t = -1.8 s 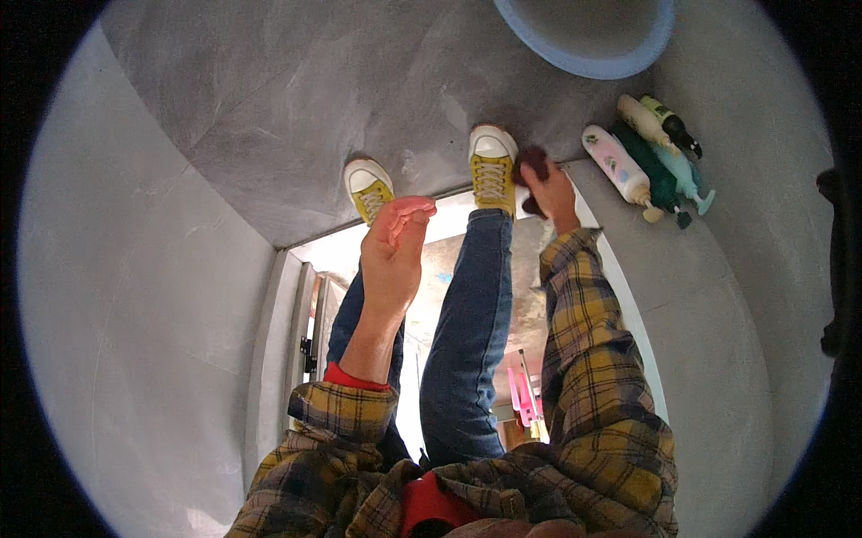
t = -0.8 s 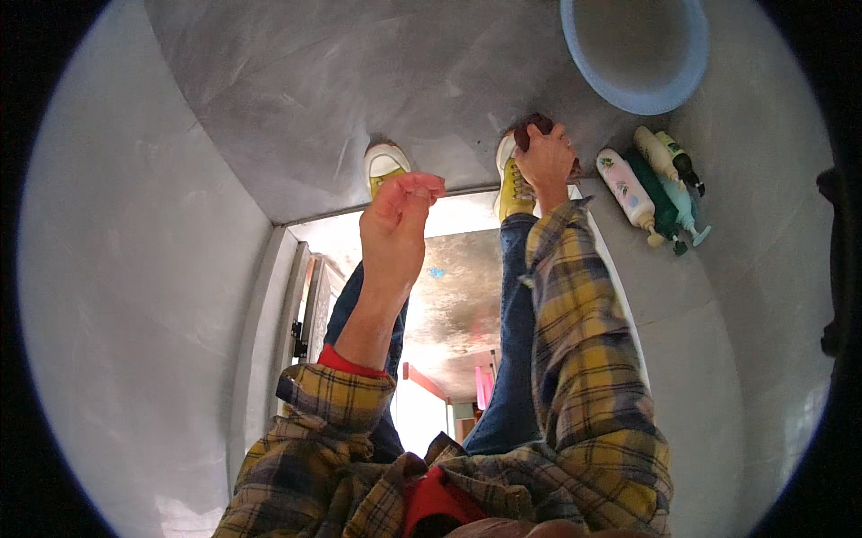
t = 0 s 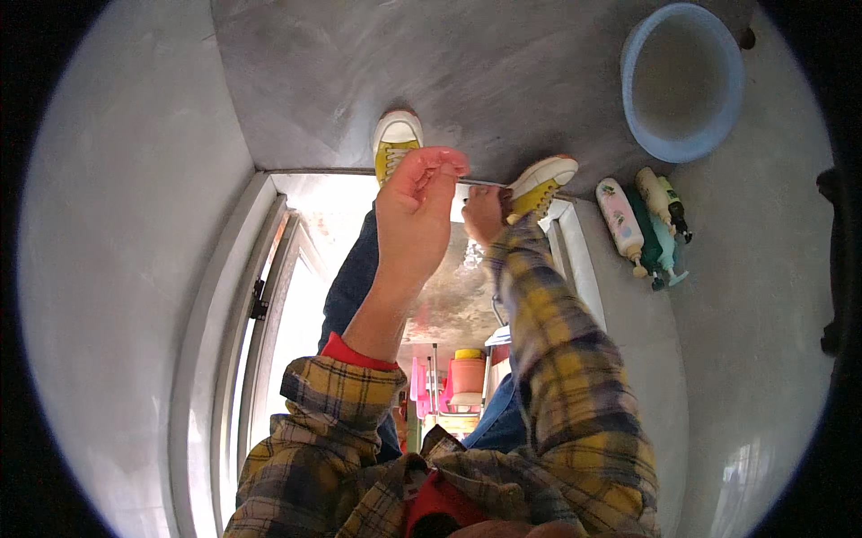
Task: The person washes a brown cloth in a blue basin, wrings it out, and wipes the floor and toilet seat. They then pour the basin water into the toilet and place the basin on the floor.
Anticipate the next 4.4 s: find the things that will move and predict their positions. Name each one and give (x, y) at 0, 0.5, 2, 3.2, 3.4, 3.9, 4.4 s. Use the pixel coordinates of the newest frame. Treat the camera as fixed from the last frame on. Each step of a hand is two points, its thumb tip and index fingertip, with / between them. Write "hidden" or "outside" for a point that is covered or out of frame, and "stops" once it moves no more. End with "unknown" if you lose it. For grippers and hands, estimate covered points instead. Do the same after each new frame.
brown cloth: (504, 200) (507, 198) (422, 194) (424, 188) (452, 138) (492, 175) (391, 124)
left hand: (446, 165)/(456, 160) (440, 188)/(452, 181) (362, 168)/(371, 156) (350, 178)/(361, 165) (335, 167)/(338, 150) (496, 184)/(461, 131) (401, 136)/(385, 98)
right hand: (475, 215)/(481, 207) (478, 209)/(482, 197) (425, 182)/(428, 181) (414, 181)/(426, 178) (455, 134)/(462, 126) (525, 226)/(558, 151) (555, 193)/(561, 165)

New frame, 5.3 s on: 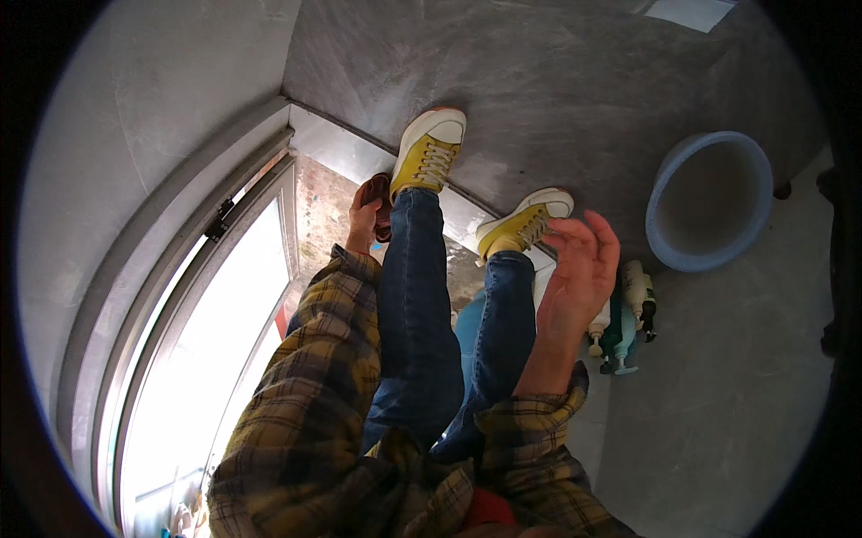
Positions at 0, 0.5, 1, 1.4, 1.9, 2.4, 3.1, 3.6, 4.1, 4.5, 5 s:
brown cloth: (379, 199) (473, 90) (426, 106) (518, 169) (576, 207) (709, 251) (722, 187) (729, 243) (717, 223) (718, 205) (714, 212)
left hand: (380, 199)/(375, 180) (461, 105)/(478, 77) (410, 124)/(419, 96) (475, 201)/(509, 149) (569, 199)/(558, 157) (734, 213)/(723, 236) (709, 184)/(722, 167) (736, 204)/(722, 206) (739, 216)/(743, 210) (736, 196)/(736, 188) (715, 205)/(719, 197)
right hand: (581, 235)/(591, 214) (568, 235)/(578, 209) (591, 243)/(600, 223) (491, 246)/(540, 187) (586, 239)/(606, 212) (711, 298)/(702, 285) (676, 192)/(691, 193) (741, 294)/(748, 292) (713, 237)/(700, 232) (737, 285)/(732, 279) (725, 232)/(711, 233)

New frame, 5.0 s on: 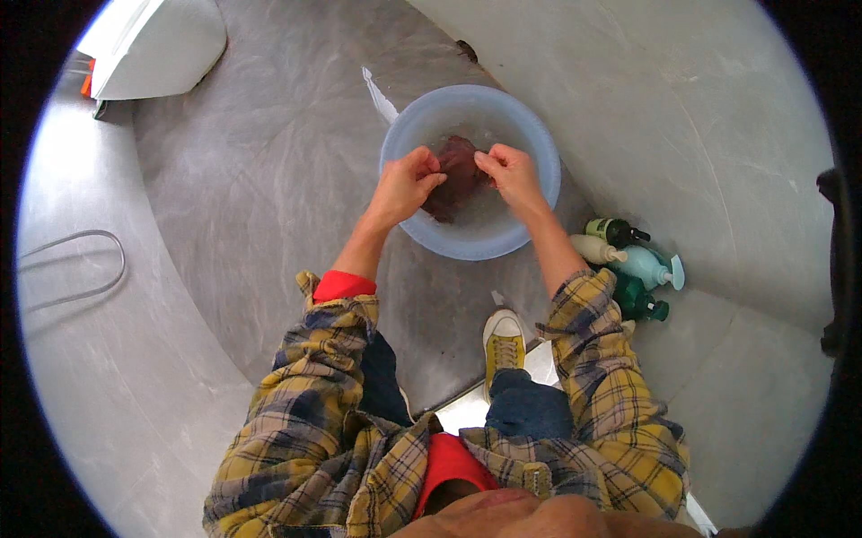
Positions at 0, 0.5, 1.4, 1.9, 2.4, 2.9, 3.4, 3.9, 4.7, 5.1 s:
brown cloth: (454, 174) (431, 182) (470, 143) (455, 166) (452, 153) (472, 175) (471, 141) (458, 148) (471, 179) (464, 176)
left hand: (441, 177)/(432, 172) (413, 170)/(421, 158) (318, 133)/(323, 125) (414, 142)/(412, 139) (406, 145)/(430, 142) (436, 147)/(441, 150) (456, 180)/(457, 164) (407, 116)/(411, 101) (437, 228)/(447, 218) (448, 209)/(442, 186)
right hand: (480, 151)/(488, 167) (469, 163)/(463, 145) (528, 126)/(529, 99) (484, 175)/(500, 157) (388, 178)/(406, 173) (507, 134)/(507, 142) (503, 112)/(498, 95) (526, 121)/(535, 100) (513, 204)/(514, 205) (505, 175)/(519, 158)

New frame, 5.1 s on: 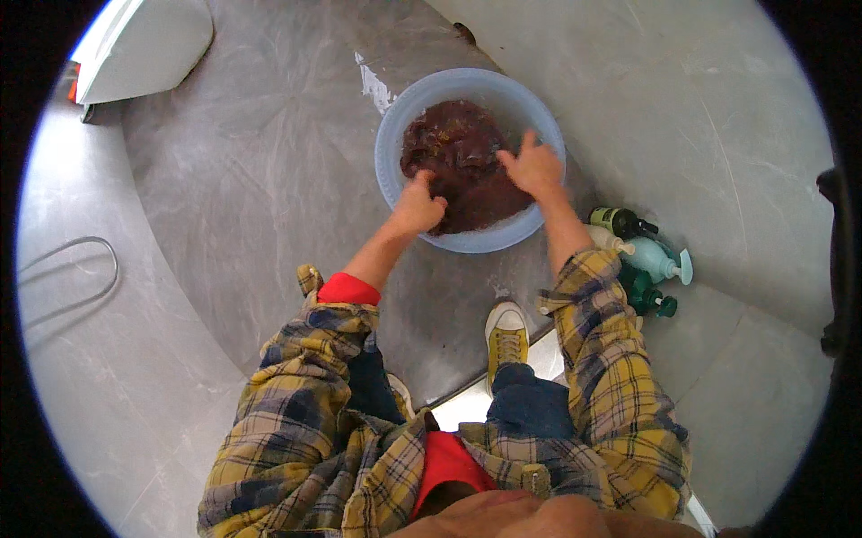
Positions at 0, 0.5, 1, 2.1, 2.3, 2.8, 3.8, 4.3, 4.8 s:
brown cloth: (462, 164) (439, 166) (464, 155) (427, 142) (450, 170) (460, 155) (452, 192) (464, 156) (455, 161)
left hand: (446, 200)/(439, 175) (394, 140)/(428, 142) (445, 126)/(454, 129) (392, 131)/(432, 133) (427, 134)/(444, 133) (434, 153)/(400, 129) (434, 130)/(454, 135) (424, 144)/(406, 131) (402, 187)/(399, 154)
right hand: (505, 162)/(519, 144) (370, 195)/(385, 188) (477, 113)/(483, 123) (372, 183)/(390, 174) (406, 104)/(417, 106) (498, 146)/(525, 148) (401, 117)/(417, 117) (516, 144)/(529, 123) (512, 184)/(505, 173)

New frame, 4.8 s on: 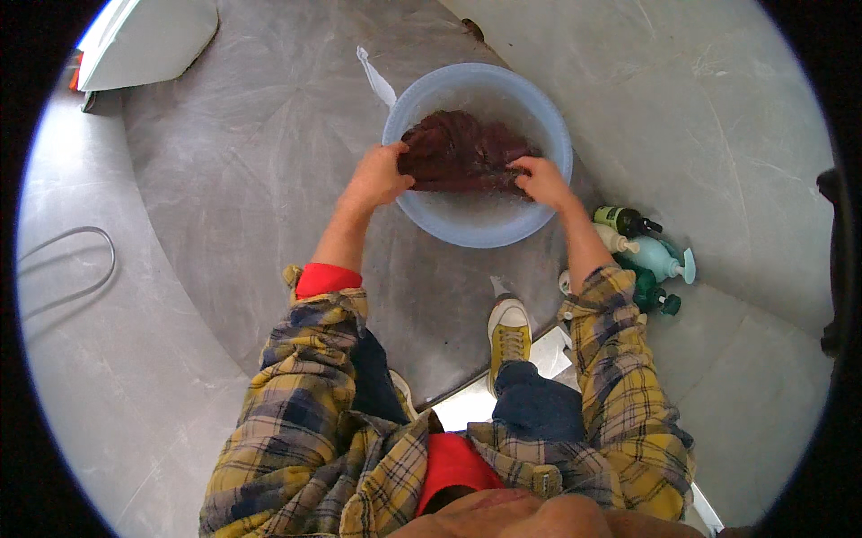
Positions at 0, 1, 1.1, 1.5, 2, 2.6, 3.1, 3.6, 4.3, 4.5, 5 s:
brown cloth: (462, 155) (468, 156) (467, 157) (495, 124) (471, 153) (472, 119) (460, 141) (512, 142) (528, 158) (524, 165) (508, 147)
left hand: (409, 179)/(406, 145) (432, 163)/(423, 165) (433, 176)/(426, 177) (391, 96)/(391, 75) (405, 164)/(423, 148) (460, 130)/(457, 133) (425, 137)/(446, 155) (456, 155)/(467, 146) (534, 175)/(517, 155) (549, 205)/(507, 168) (510, 163)/(517, 157)
right hand: (518, 180)/(511, 169) (505, 161)/(512, 156) (504, 175)/(511, 171) (631, 98)/(624, 93) (518, 168)/(517, 150) (480, 140)/(498, 132) (464, 158)/(488, 149) (554, 123)/(572, 119) (540, 108)/(529, 97) (520, 126)/(520, 114) (564, 108)/(530, 88)

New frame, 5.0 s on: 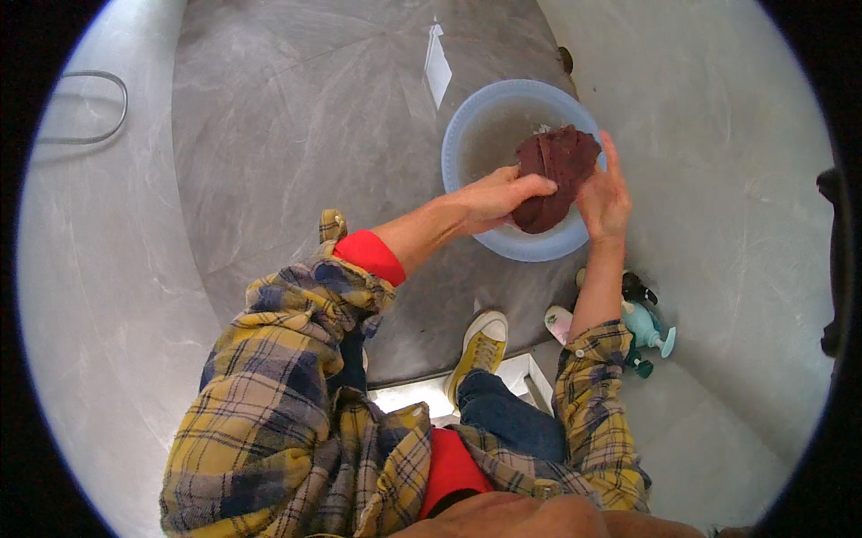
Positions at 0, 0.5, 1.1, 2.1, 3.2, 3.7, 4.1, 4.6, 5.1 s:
brown cloth: (554, 172) (584, 210) (535, 195) (784, 360) (625, 163) (579, 157) (535, 191) (501, 183) (438, 190)
left hand: (552, 186)/(556, 184) (569, 212)/(586, 223) (548, 222)/(525, 213) unknown
right hand: (616, 160)/(592, 130) (652, 181)/(632, 155) (541, 155)/(542, 153) unknown

